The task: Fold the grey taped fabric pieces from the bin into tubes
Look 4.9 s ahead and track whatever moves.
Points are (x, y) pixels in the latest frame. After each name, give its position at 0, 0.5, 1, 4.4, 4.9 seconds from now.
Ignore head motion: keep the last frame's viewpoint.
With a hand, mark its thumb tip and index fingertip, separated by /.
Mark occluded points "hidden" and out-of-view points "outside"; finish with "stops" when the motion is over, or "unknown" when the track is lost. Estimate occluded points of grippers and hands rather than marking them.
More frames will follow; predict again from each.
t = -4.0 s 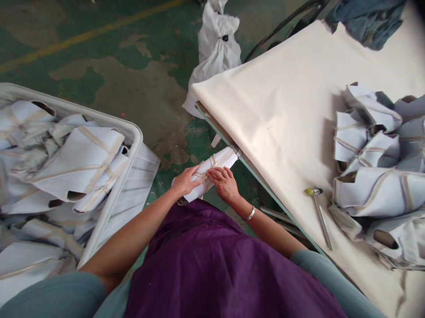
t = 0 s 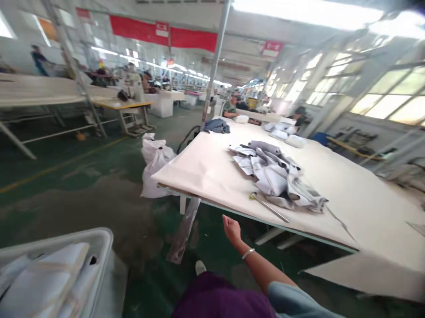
grey taped fabric piece: (244, 164) (244, 164) (244, 164) (244, 164) (197, 150)
pile of grey taped fabric pieces: (276, 175) (276, 175) (275, 173) (232, 158) (232, 158)
right hand: (223, 214)/(223, 226) (261, 172)/(254, 172) (286, 171)/(295, 172) unknown

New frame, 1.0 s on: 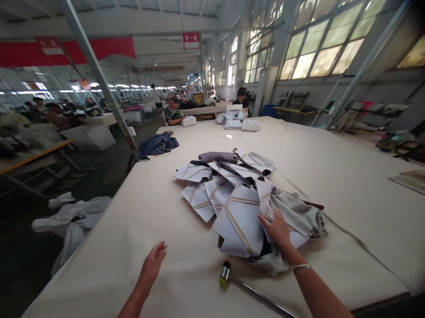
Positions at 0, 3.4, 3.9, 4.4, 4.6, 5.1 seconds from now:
grey taped fabric piece: (198, 199) (198, 199) (87, 253) outside hidden hidden
pile of grey taped fabric pieces: (247, 205) (174, 216) stops
left hand: (167, 250)/(165, 245) (49, 314)/(49, 314) (88, 267)/(82, 265) unknown

